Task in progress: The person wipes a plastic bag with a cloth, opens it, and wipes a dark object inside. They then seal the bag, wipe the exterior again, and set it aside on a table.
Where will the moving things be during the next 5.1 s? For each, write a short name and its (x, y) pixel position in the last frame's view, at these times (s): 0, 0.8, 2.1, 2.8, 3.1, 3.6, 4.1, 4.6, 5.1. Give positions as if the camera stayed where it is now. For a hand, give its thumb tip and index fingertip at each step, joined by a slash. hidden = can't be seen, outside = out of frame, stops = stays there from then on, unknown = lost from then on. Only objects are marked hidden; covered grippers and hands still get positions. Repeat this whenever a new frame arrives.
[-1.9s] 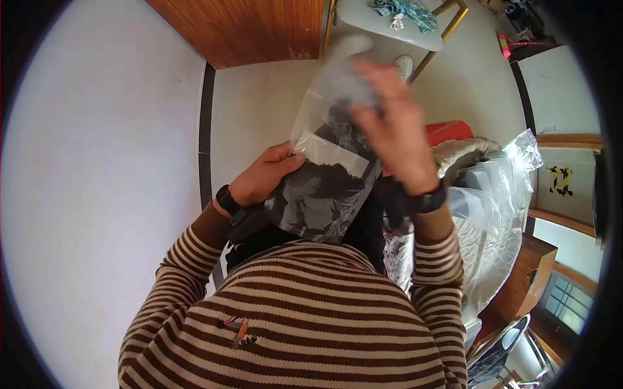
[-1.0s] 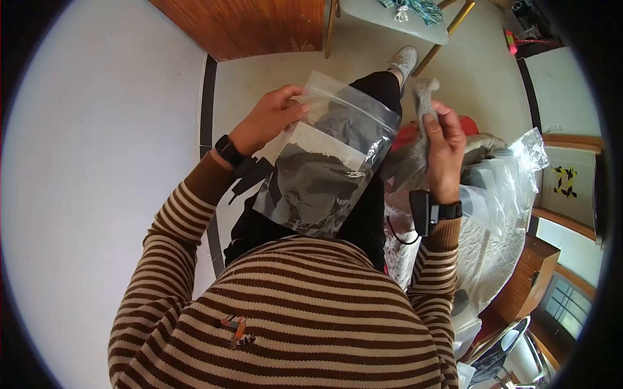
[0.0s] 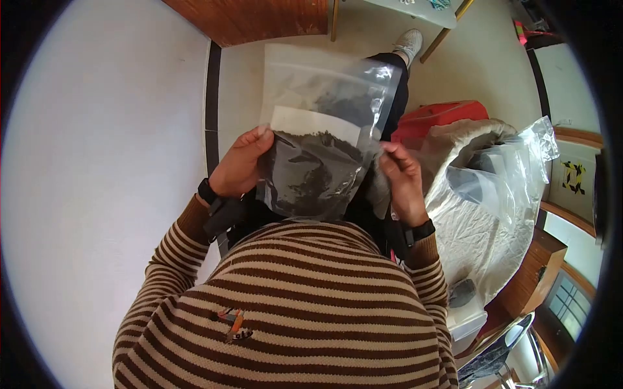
clear zip bag of black seeds with white label: (319, 136) (225, 125) (306, 59) (321, 40) (321, 54) (345, 62) (319, 125) (322, 154) (322, 141)
gray cloth: (380, 180) (322, 112) (361, 167) (346, 169) (363, 183) (326, 104) (402, 127) (310, 97) (389, 97)
left hand: (272, 134)/(291, 131) (268, 63)/(312, 55) (272, 76)/(307, 68) (303, 58)/(334, 55) (301, 64)/(332, 65) (308, 99)/(337, 97) (277, 120)/(303, 127) (299, 135)/(314, 140) (293, 130)/(306, 129)
right hand: (378, 161)/(372, 149) (343, 142)/(335, 119) (359, 141)/(381, 98) (332, 168)/(336, 120) (352, 176)/(342, 140) (340, 134)/(323, 97) (411, 122)/(405, 97) (317, 108)/(300, 89) (396, 95)/(386, 74)

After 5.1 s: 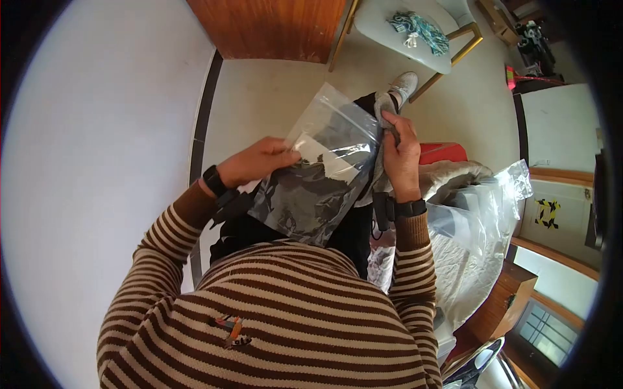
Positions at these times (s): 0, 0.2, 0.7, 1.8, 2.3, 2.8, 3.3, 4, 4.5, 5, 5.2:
clear zip bag of black seeds with white label: (321, 167) (316, 167) (325, 173) (325, 172) (329, 171) (327, 168) (327, 168) (325, 164) (328, 187) (322, 183) (318, 184)
gray cloth: (385, 136) (384, 133) (400, 140) (381, 138) (391, 142) (386, 118) (398, 171) (398, 206) (370, 191) (355, 183) (352, 195)
left hand: (298, 153)/(308, 154) (297, 127)/(305, 113) (333, 107)/(345, 89) (358, 119)/(358, 120) (356, 109)/(354, 115) (354, 109)/(348, 114) (349, 101)/(346, 114) (325, 134)/(312, 135) (346, 148)/(330, 147) (347, 147)/(328, 144) (343, 142)/(323, 142)
right hand: (391, 135)/(386, 116) (391, 134)/(387, 115) (406, 139)/(404, 119) (386, 133)/(371, 124) (386, 144)/(376, 134) (375, 114)/(376, 104) (393, 164)/(386, 158) (384, 196)/(382, 189) (378, 194)/(379, 183) (362, 171)/(365, 156) (358, 186)/(353, 172)

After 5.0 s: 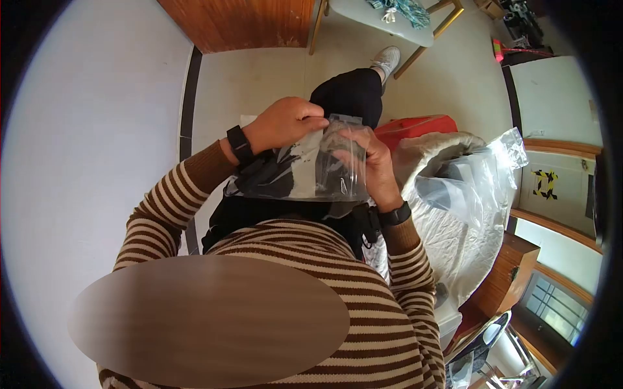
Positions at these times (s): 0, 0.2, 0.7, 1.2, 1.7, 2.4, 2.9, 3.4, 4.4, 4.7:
clear zip bag of black seeds with white label: (304, 163) (300, 165) (302, 164) (309, 171) (310, 167) (319, 170) (313, 165) (312, 168) (298, 129) (306, 142)
gray cloth: (337, 160) (336, 173) (331, 166) (351, 182) (343, 197) (376, 202) (355, 149) (396, 198) hidden hidden
left hand: (326, 125)/(306, 124) (321, 121)/(301, 123) (329, 123)/(310, 124) (334, 126)/(321, 127) (331, 121)/(318, 123) (338, 126)/(320, 128) (336, 124)/(317, 127) (330, 120)/(321, 125) (247, 90)/(257, 99) (240, 104)/(257, 111)
right hand: (344, 148)/(345, 132) (342, 164)/(334, 150) (346, 166)/(334, 153) (366, 150)/(348, 140) (341, 205)/(335, 189) (373, 188)/(378, 179) (354, 153)/(357, 143) (418, 176)/(419, 179) (354, 173)/(345, 150) (378, 151)/(366, 131)

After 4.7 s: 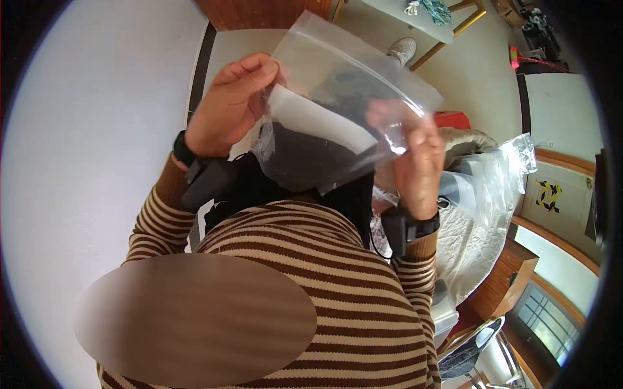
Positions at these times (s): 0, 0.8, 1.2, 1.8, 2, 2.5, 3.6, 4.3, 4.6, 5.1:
clear zip bag of black seeds with white label: (336, 109) (347, 84) (348, 78) (392, 106) (406, 115) (415, 141) (549, 224) (508, 230) (509, 203) (507, 206)
left hand: (266, 64)/(284, 73) (289, 87)/(311, 85) (328, 127)/(334, 95) (343, 148)/(359, 119) (349, 152)/(364, 125) (362, 169)/(378, 145) (375, 179)/(386, 173) (377, 173)/(383, 170) (384, 174)/(389, 171) (381, 177)/(388, 175)
right hand: (412, 127)/(399, 105) (359, 139)/(351, 122) (391, 124)/(377, 111) (454, 122)/(450, 107) (478, 131)/(478, 117) (469, 151)/(476, 141) (573, 239)/(571, 232) (531, 236)/(531, 237) (526, 216)/(529, 213) (516, 254)/(524, 251)

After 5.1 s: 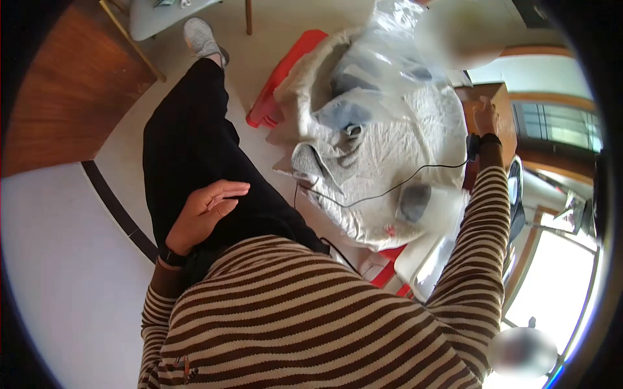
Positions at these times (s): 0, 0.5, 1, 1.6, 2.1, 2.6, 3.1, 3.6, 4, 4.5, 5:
gray cloth: (316, 167) (316, 167) (316, 167) (316, 167) (316, 167) (316, 167) (316, 167) (324, 164) (327, 172) (138, 179) (136, 167)
clear zip bag of black seeds with white label: (428, 206) (428, 206) (429, 198) (420, 200) (260, 269) (179, 214) (184, 197) (187, 197) (186, 195) (181, 202) (182, 213)
right hand: (475, 105)/(481, 96) (455, 203)/(461, 205) (460, 182)/(464, 181) (442, 183)/(447, 182) (369, 246)/(375, 231) (121, 221)/(129, 212) (278, 123)/(273, 118) (326, 160)/(323, 148) (347, 158)/(338, 136) (160, 155)/(143, 145) (146, 139)/(130, 137)

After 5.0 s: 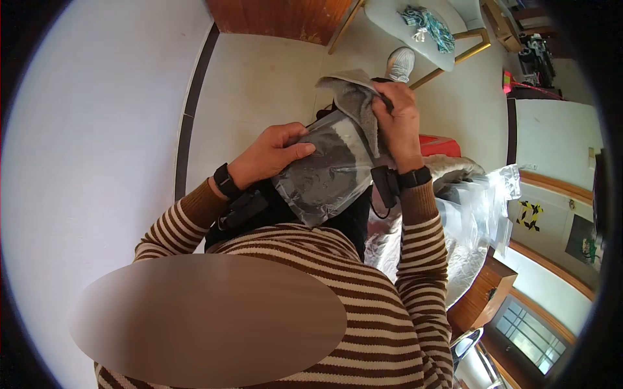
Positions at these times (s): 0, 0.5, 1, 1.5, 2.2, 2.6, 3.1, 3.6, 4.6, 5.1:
gray cloth: (358, 105) (400, 177) (438, 190) (410, 222) (451, 202) (403, 175) (382, 164) (387, 169) (399, 180) (397, 185)
clear zip bag of black seeds with white label: (326, 165) (336, 162) (362, 187) (371, 201) (375, 218) (362, 189) (347, 185) (350, 189) stops
left hand: (310, 147)/(311, 148) (312, 146)/(311, 146) (368, 144)/(380, 129) (417, 164)/(430, 158) (430, 185)/(426, 186) (418, 124)/(420, 127) (375, 150)/(378, 144) (376, 174)/(387, 153) (383, 148)/(382, 159) (383, 137)/(388, 151)
right hand: (380, 101)/(377, 86) (411, 179)/(412, 165) (453, 195)/(453, 183) (425, 200)/(423, 190) (454, 201)/(455, 189) (404, 170)/(398, 154) (386, 164)/(383, 155) (387, 162)/(386, 151) (413, 168)/(408, 145) (421, 173)/(401, 161)

